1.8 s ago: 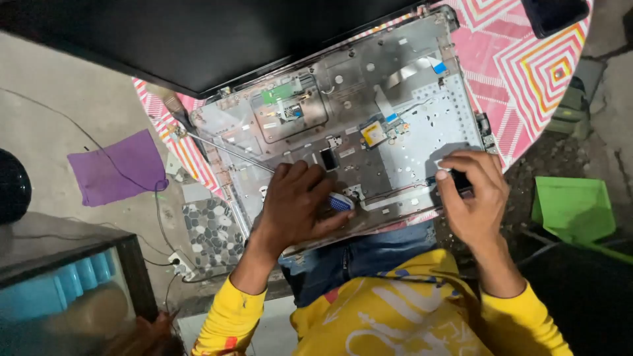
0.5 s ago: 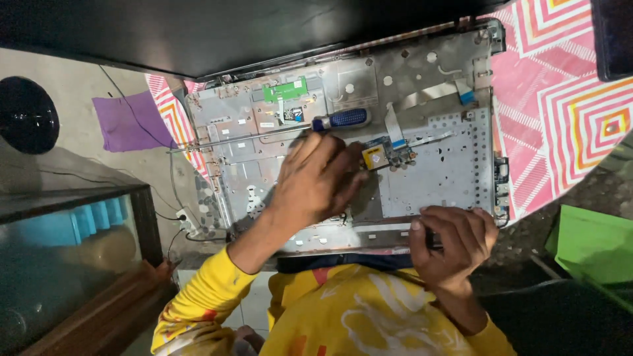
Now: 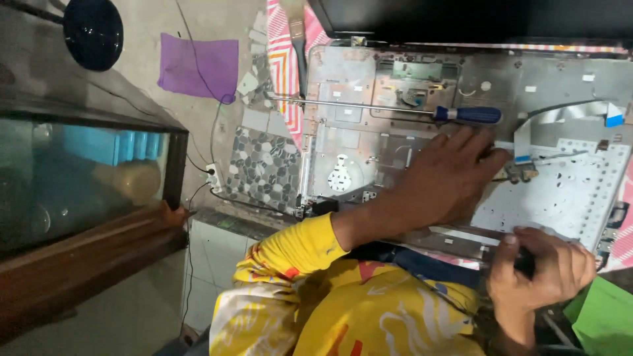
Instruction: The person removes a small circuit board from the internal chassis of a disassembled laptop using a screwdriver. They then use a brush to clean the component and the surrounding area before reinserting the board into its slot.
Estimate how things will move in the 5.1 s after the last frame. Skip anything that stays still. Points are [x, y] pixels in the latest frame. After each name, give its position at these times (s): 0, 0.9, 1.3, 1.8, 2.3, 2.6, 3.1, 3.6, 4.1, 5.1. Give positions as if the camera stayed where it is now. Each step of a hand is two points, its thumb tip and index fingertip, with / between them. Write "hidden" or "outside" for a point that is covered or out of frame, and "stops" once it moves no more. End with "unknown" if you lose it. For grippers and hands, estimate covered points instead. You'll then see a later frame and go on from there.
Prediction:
small circuit board with yellow patch and ribbon cables: [514, 171] [472, 222] [452, 223] [488, 232] [499, 225] [500, 224] [478, 222] [456, 223] [473, 226] [439, 221]
left hand: [476, 181]/[500, 155] [457, 230]/[467, 207] [440, 232]/[438, 200] [472, 246]/[468, 224] [499, 227]/[507, 201] [496, 228]/[502, 204] [474, 224]/[488, 212] [450, 219]/[448, 194] [436, 212]/[426, 181] [413, 218]/[421, 233]
right hand: [521, 233]/[516, 237] [510, 239]/[510, 237] [515, 247]/[513, 241] [512, 232]/[505, 233] [534, 235]/[525, 218] [540, 231]/[526, 211] [492, 240]/[500, 225] [472, 239]/[481, 226] [483, 239]/[496, 230] [485, 191]/[484, 176]

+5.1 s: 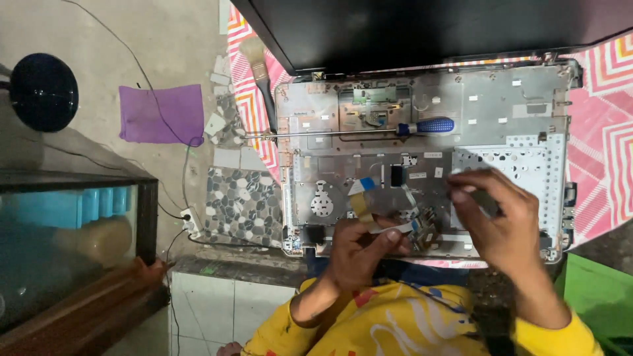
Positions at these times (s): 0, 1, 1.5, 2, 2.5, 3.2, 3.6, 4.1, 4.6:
long screwdriver with blue handle: [351, 133] [432, 149] [550, 263] [590, 255] [573, 340] [449, 175] [418, 188] [416, 213] [435, 217]
small circuit board with yellow patch and ribbon cables: [420, 228] [245, 217] [376, 237] [425, 256] [513, 322] [400, 214] [411, 227] [286, 189] [393, 202]
left hand: [397, 230]/[406, 243] [226, 241]/[234, 230] [350, 263]/[342, 258] [398, 267]/[392, 261] [410, 267]/[428, 265] [394, 235]/[392, 220] [398, 237]/[400, 234] [290, 215]/[282, 202] [390, 221]/[382, 208]
right hand: [455, 194]/[451, 181] [508, 176]/[495, 165] [446, 270]/[459, 288] [458, 268]/[454, 250] [540, 318]/[527, 296] [485, 222]/[484, 213] [464, 209]/[467, 207] [459, 227]/[468, 217] [510, 255]/[480, 230]

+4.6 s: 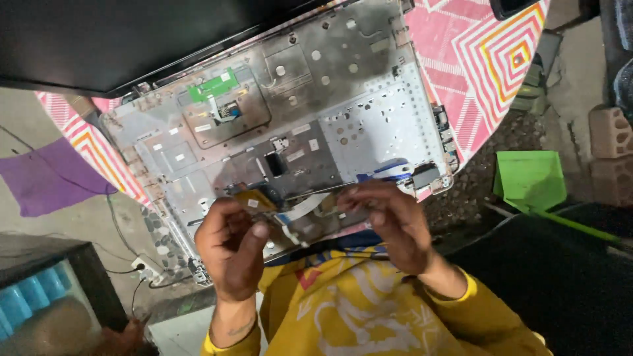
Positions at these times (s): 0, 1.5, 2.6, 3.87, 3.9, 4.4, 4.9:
small circuit board with yellow patch and ribbon cables: [259, 204] [402, 36] [370, 16] [379, 37] [378, 39] [405, 23] [403, 30]
left hand: [261, 226]/[252, 213] [398, 11]/outside [368, 39]/[371, 13] [357, 68]/[394, 14] [359, 68]/[394, 17] [404, 53]/[402, 9] [398, 57]/[402, 20]
right hand: [376, 216]/[352, 197] [471, 144]/[471, 142] [467, 144]/[468, 144] [475, 147]/[472, 144] stops

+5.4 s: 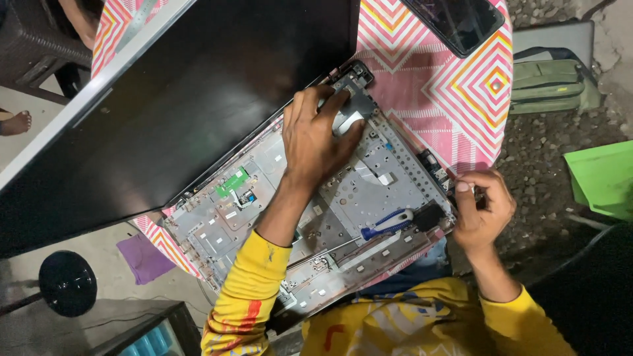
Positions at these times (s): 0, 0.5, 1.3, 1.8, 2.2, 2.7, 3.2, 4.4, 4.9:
long screwdriver with blue handle: [334, 247] [334, 247] [334, 247] [334, 247] [334, 247] [334, 247] [333, 231] [353, 179] [352, 180]
small circuit board with yellow patch and ribbon cables: [352, 102] [348, 101] [321, 140] [186, 333] [280, 296] [280, 300] [301, 316] [230, 287] [233, 281]
left hand: [360, 124]/[346, 98] [357, 122]/[344, 97] [325, 159]/[317, 131] outside/[172, 314] [261, 307]/[251, 290] [282, 313]/[273, 297] [299, 329]/[298, 315] [234, 300]/[227, 295] [236, 296]/[229, 289]
right hand: [459, 180]/[458, 178] [461, 179]/[461, 178] [465, 180]/[463, 179] [383, 251]/[390, 252] [313, 297]/[310, 283] [340, 231]/[337, 230] [350, 234]/[356, 228] [382, 199]/[394, 195] [381, 201]/[390, 191]

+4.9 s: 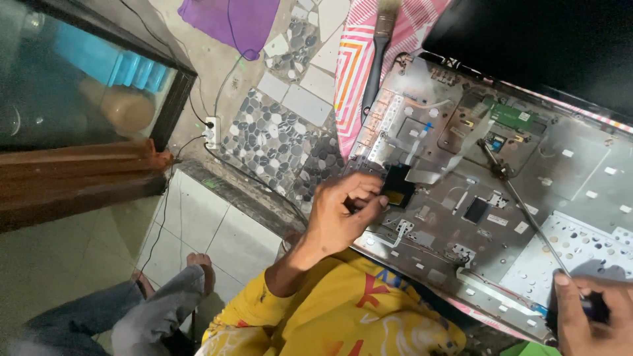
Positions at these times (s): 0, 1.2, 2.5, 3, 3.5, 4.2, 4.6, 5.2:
long screwdriver with blue handle: [539, 230] [532, 231] [525, 230] [523, 231] [526, 232] [523, 233] stops
small circuit board with yellow patch and ribbon cables: [396, 187] [393, 191] [420, 119] [427, 116] [425, 110] [391, 102] [361, 105] [349, 85]
left hand: [380, 199]/[382, 186] [377, 202]/[389, 186] [400, 121]/[405, 98] [409, 109]/[406, 92] [403, 103]/[403, 88] [365, 103]/[357, 93] [328, 115]/[328, 102] [335, 116]/[325, 94]
right hand: [555, 282]/[569, 285] [561, 276]/[574, 285] [577, 285]/[583, 292] [579, 285]/[579, 289] [585, 285]/[586, 291] [578, 280]/[592, 291] [570, 275]/[584, 289] [552, 275]/[567, 277]

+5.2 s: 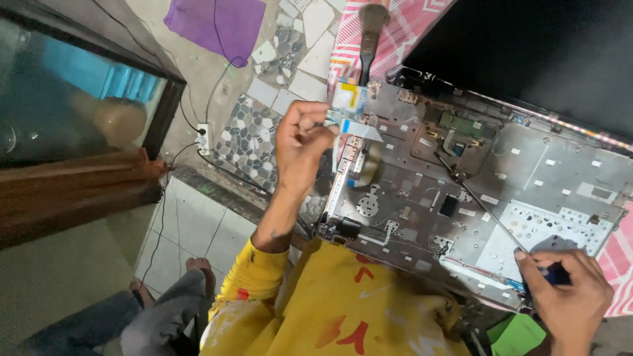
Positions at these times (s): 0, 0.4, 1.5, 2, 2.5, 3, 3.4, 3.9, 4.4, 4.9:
small circuit board with yellow patch and ribbon cables: [346, 103] [375, 121] [351, 129] [347, 132] [329, 149] [333, 216] [384, 183] [383, 182] [391, 182] [395, 180]
left hand: [335, 129]/[326, 111] [368, 143]/[358, 130] [338, 148]/[335, 135] [338, 144]/[333, 142] [318, 164]/[324, 137] [325, 222]/[336, 220] [372, 195]/[375, 175] [376, 194]/[374, 156] [377, 192]/[378, 156] [382, 192]/[382, 160]
right hand: [523, 254]/[535, 255] [527, 254]/[540, 258] [533, 251]/[546, 248] [534, 242]/[544, 246] [532, 242]/[542, 247] [524, 256]/[540, 248] [535, 265]/[555, 259] [537, 256]/[546, 258] [534, 260]/[550, 263] [533, 259]/[543, 259]

